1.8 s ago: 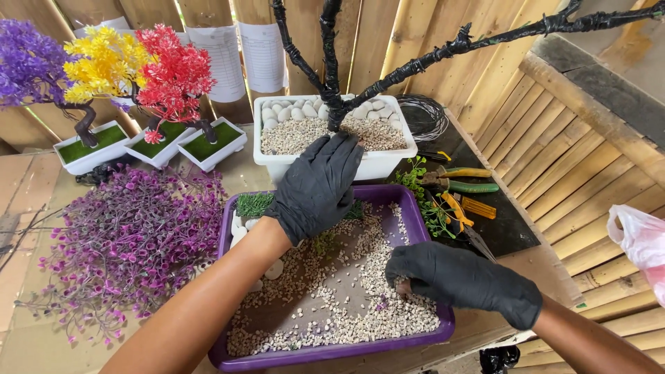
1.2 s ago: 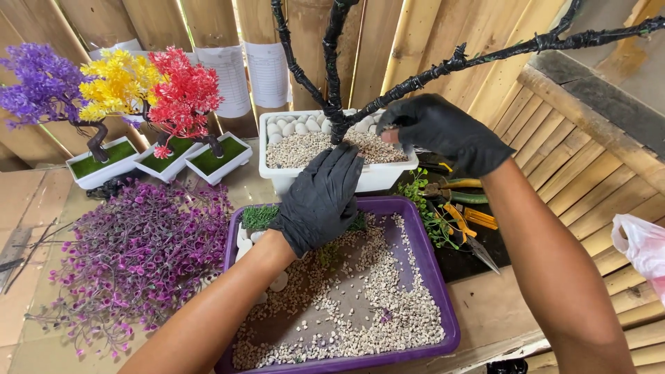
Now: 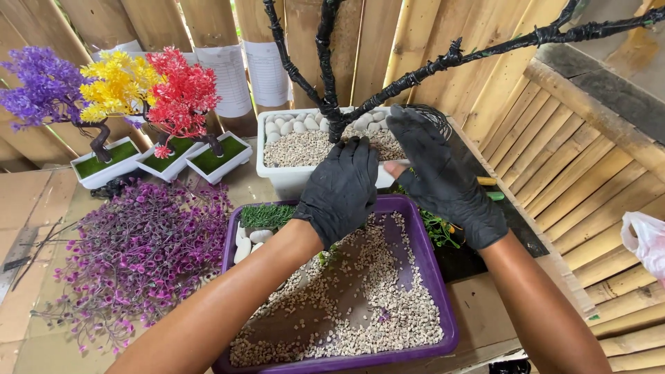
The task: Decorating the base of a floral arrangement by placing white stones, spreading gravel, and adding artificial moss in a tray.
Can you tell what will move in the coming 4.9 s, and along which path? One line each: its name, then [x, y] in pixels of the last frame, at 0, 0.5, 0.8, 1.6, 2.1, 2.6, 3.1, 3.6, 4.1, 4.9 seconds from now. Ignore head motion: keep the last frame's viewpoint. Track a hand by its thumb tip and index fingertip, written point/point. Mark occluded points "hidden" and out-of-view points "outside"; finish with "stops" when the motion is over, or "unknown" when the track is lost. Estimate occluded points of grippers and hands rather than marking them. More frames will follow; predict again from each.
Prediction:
left hand: [370, 191]/[375, 147] [361, 194]/[366, 149] [337, 194]/[337, 147] [309, 179]/[305, 131] [317, 184]/[312, 140] [307, 186]/[306, 146] [306, 188]/[304, 146] [305, 189]/[305, 147] [310, 187]/[308, 143] [310, 189]/[302, 142]
right hand: [383, 170]/[387, 123] [362, 183]/[370, 132] [346, 190]/[347, 139] [345, 189]/[346, 135] [346, 187]/[346, 141] [414, 338]/[393, 288] [438, 320]/[402, 303] [424, 300]/[393, 296] [378, 239]/[364, 230] [365, 126]/[357, 110]

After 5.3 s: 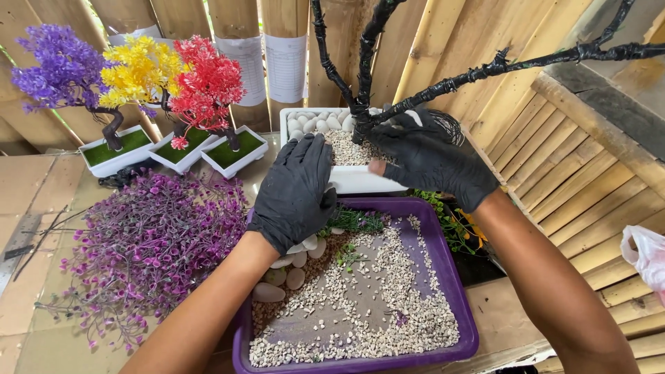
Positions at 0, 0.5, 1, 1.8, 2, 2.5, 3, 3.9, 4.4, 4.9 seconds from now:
right hand: [361, 165]/[367, 142] [395, 193]/[398, 164] [430, 311]/[430, 325] [416, 307]/[401, 308] [398, 272]/[378, 259] [398, 227]/[390, 222] [403, 131]/[397, 118] [398, 186]/[396, 148] [378, 185]/[385, 131] [377, 187]/[388, 136]

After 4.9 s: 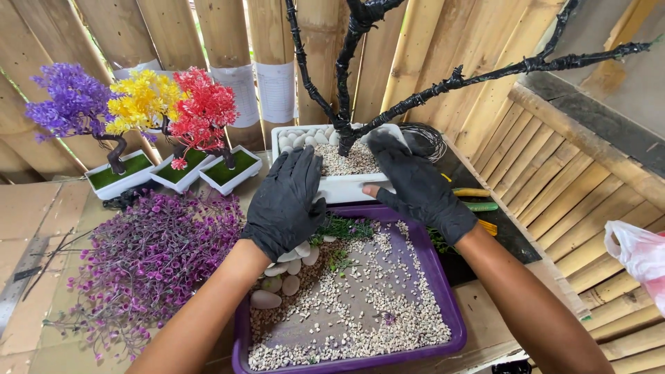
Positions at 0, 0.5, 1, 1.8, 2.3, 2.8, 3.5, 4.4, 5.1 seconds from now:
left hand: [322, 201]/[322, 154] [337, 201]/[340, 160] [339, 200]/[349, 166] [361, 234]/[366, 202] [401, 322]/[397, 312] [358, 278]/[343, 272] [335, 289]/[333, 282] stops
right hand: [363, 193]/[371, 147] [370, 200]/[379, 151] [392, 350]/[378, 311] outside/[411, 349] [393, 373]/[391, 328] outside/[409, 347] [387, 326]/[411, 341] [414, 120]/[417, 125] [405, 124]/[416, 135]

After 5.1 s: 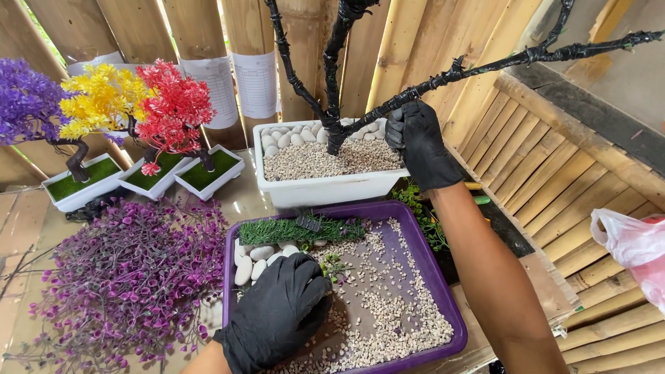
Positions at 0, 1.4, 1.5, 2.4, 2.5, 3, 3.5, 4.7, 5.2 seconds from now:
left hand: [324, 297]/[322, 289] [324, 301]/[318, 299] [324, 302]/[318, 298] [321, 300]/[319, 295] [325, 303]/[320, 297] [314, 258]/[317, 233] [323, 197]/[319, 158] [323, 206]/[320, 161] [322, 203]/[321, 160]
right hand: [394, 118]/[405, 129] [388, 70]/[385, 103] [387, 71]/[379, 101] [377, 182]/[375, 148] [377, 179]/[377, 135] [368, 183]/[371, 133] [360, 183]/[368, 131] [360, 185]/[372, 132] [370, 203]/[381, 149]

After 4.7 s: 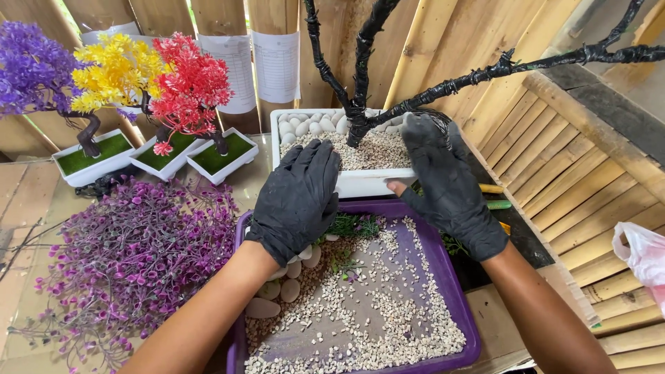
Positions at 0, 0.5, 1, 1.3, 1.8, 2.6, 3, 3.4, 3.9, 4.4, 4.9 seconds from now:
left hand: [339, 200]/[341, 153] [338, 197]/[342, 153] [339, 200]/[342, 153] [337, 191]/[343, 144] [349, 180]/[348, 125] [346, 181]/[347, 138] [346, 181]/[345, 138] [351, 190]/[356, 146] [355, 200]/[360, 149] [355, 203]/[361, 151] [324, 189]/[328, 145]
right hand: [381, 182]/[399, 127] [389, 201]/[407, 146] [393, 190]/[413, 136] [377, 195]/[388, 142] [371, 196]/[382, 147] [364, 200]/[369, 145] [368, 195]/[379, 148] [370, 188]/[379, 147] [353, 199]/[361, 148] [355, 197]/[360, 152] [372, 186]/[387, 141]

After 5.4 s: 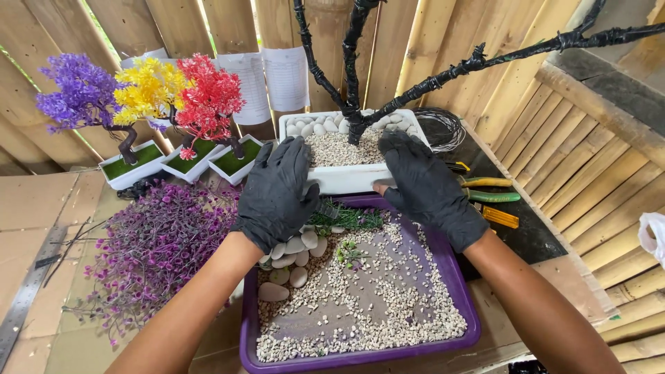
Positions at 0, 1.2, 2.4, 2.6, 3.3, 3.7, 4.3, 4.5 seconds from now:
strip of green artificial grass: [336, 218] [336, 218] [336, 218] [336, 218] [320, 224] [356, 239] [379, 331] [379, 331]
left hand: [314, 185]/[310, 142] [350, 187]/[342, 141] [305, 252]/[295, 235] [296, 267]/[286, 229] [302, 254]/[296, 246] [256, 235]/[267, 217] [255, 233]/[257, 230] [262, 235]/[262, 232]
right hand: [374, 185]/[381, 145] [361, 192]/[363, 139] [348, 244]/[343, 228] [319, 262]/[303, 239] [341, 246]/[336, 214] [399, 246]/[363, 239] [279, 255]/[275, 263] [318, 247]/[320, 247]

